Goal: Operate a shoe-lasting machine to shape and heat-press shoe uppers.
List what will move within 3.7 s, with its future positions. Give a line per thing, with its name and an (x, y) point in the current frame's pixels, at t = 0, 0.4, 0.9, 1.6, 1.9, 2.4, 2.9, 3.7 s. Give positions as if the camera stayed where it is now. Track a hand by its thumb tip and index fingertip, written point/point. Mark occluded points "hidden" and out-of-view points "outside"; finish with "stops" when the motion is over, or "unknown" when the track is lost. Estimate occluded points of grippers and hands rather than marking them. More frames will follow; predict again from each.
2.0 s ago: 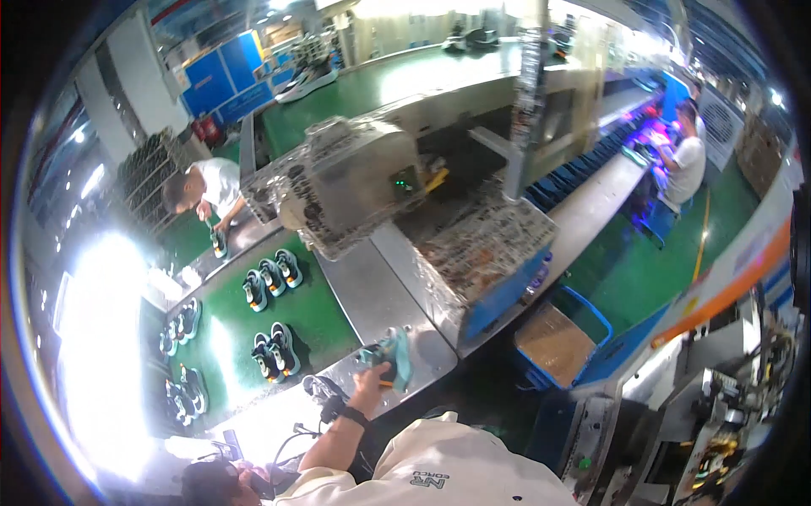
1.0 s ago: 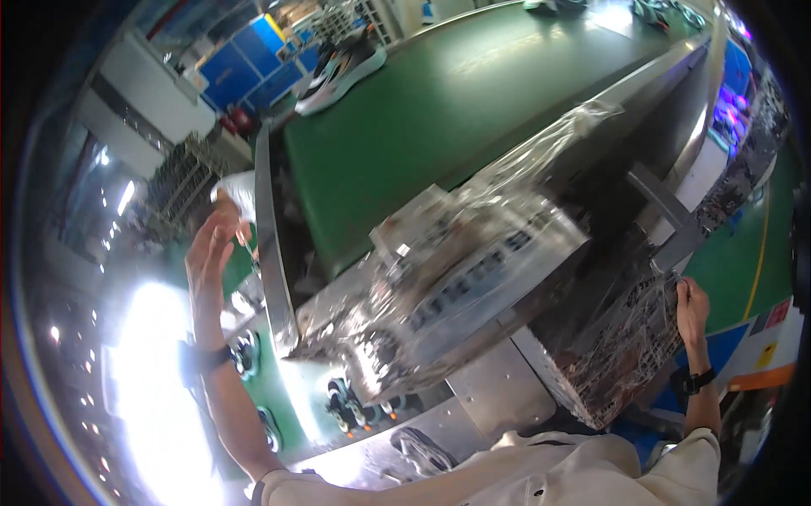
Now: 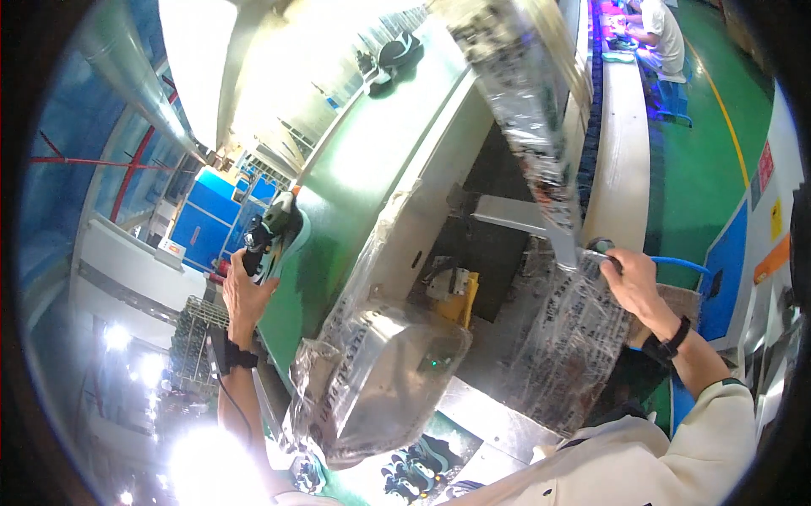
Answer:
black and turquoise sneaker: (272, 234) (542, 344) (563, 345) (626, 359) hidden hidden hidden hidden
left hand: (274, 281)/(244, 251) (475, 397)/(450, 335) (552, 362)/(514, 330) (566, 374)/(542, 332) unknown
right hand: (606, 264)/(610, 255) (607, 349)/(606, 247) (589, 356)/(569, 289) (607, 370)/(635, 321) unknown

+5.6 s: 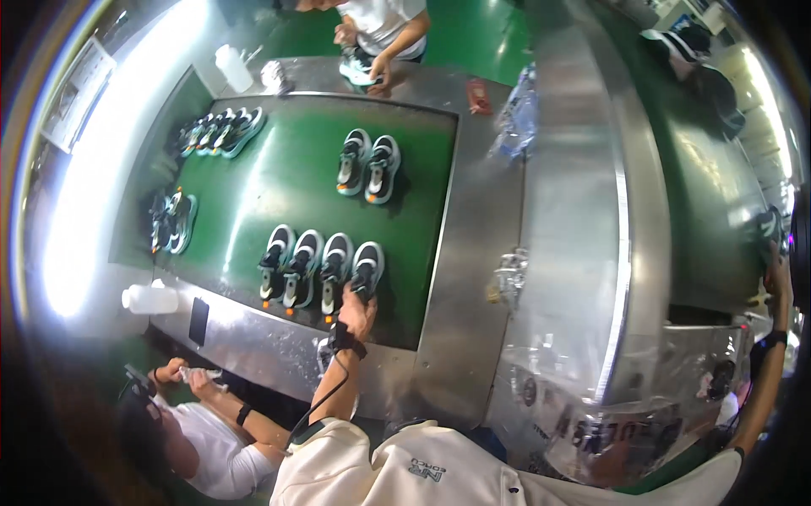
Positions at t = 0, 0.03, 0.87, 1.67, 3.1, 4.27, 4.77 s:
black and turquoise sneaker: (366, 269) (366, 269) (357, 297) stops
black and turquoise sneaker: (768, 231) (771, 231) (781, 330) outside outside outside hidden
black and turquoise sneaker: hidden hidden hidden hidden outside (450, 462) (403, 224)
left hand: (373, 299)/(350, 281) (372, 299)/(349, 282) (447, 364)/(448, 347) outside outside (429, 418)/(429, 410) (394, 223)/(385, 218)
right hand: (773, 244)/(766, 266) (775, 248)/(767, 271) (762, 353)/(783, 315) outside outside outside (638, 441)/(644, 435)

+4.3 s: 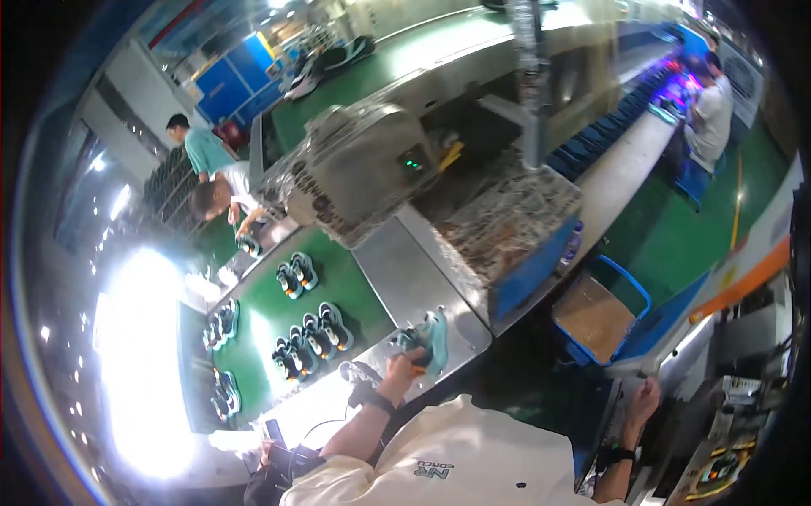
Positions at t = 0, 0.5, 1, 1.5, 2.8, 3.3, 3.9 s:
black and turquoise sneaker: (422, 344) (325, 274) hidden hidden hidden hidden hidden
black and turquoise sneaker: (345, 54) (345, 54) (345, 54) (332, 62) (499, 217) (497, 214) (495, 175)
left hand: (422, 350)/(423, 348) (334, 285)/(331, 288) (242, 189)/(241, 188) (320, 74)/(305, 56) (470, 243)/(463, 186) (490, 232)/(471, 182) (488, 226)/(469, 186)
right hand: (640, 386)/(647, 379) (586, 192)/(592, 186) (583, 193)/(588, 195) (558, 194)/(562, 193) (514, 239)/(527, 195) (501, 221)/(501, 184) (508, 210)/(529, 176)

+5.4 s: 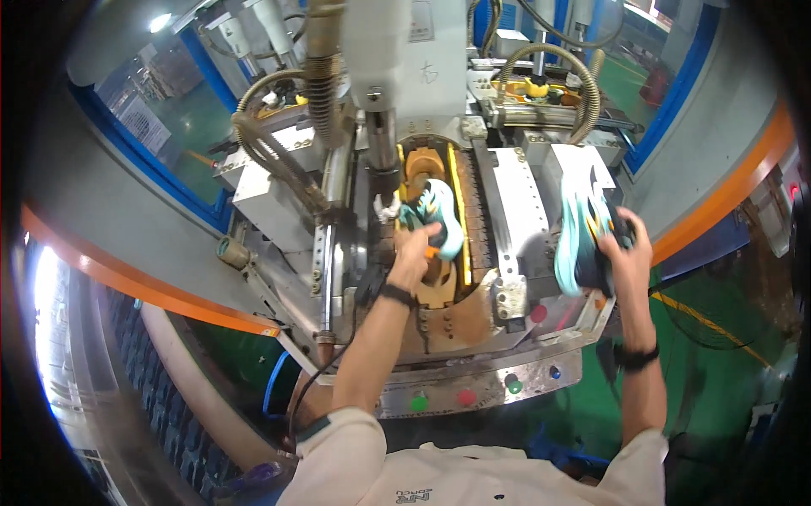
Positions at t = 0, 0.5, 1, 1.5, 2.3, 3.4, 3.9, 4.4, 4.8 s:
black and turquoise sneaker: (585, 238) (436, 210) (424, 214) (424, 214) hidden hidden hidden hidden hidden
black and turquoise sneaker: (433, 218) (332, 419) (377, 483) outside outside stops
left hand: (435, 227)/(427, 223) (346, 463)/(331, 438) (391, 499)/(386, 490) outside unknown
right hand: (601, 240)/(615, 212) (427, 195)/(440, 176) (403, 390)/(396, 387) (405, 364)/(398, 362) (218, 469)/(207, 463) outside outside outside outside

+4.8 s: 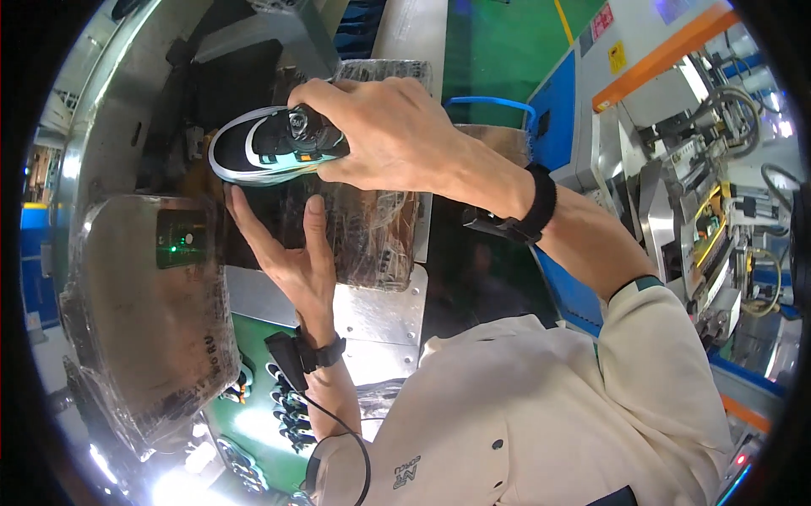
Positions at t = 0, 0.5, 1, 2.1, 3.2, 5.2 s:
black and turquoise sneaker: (281, 145) (463, 233) (717, 274) (723, 264) (704, 222) hidden
black and turquoise sneaker: hidden (706, 222) (706, 222) (706, 245) (518, 307) (299, 398)
left hand: (315, 200)/(236, 188) (306, 226)/(278, 186) (699, 297)/(693, 259) (698, 243)/(693, 233) (522, 329)/(508, 318) (358, 335)/(350, 328)
right hand: (332, 160)/(306, 104) (491, 277)/(504, 202) (706, 303)/(721, 280) (727, 263)/(728, 270) (594, 236)/(596, 229) outside/(126, 5)

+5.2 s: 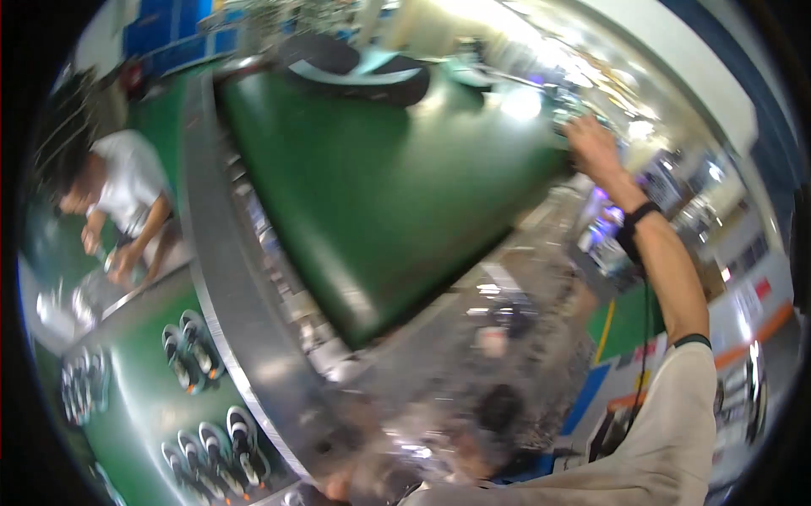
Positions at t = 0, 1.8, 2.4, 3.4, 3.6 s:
black and turquoise sneaker: hidden (623, 503) (624, 492) (497, 505) (427, 491)
black and turquoise sneaker: (573, 116) hidden outside outside outside
left hand: (337, 454)/(334, 443) outside/(623, 496) (623, 495)/(620, 485) outside (427, 500)/(420, 496)

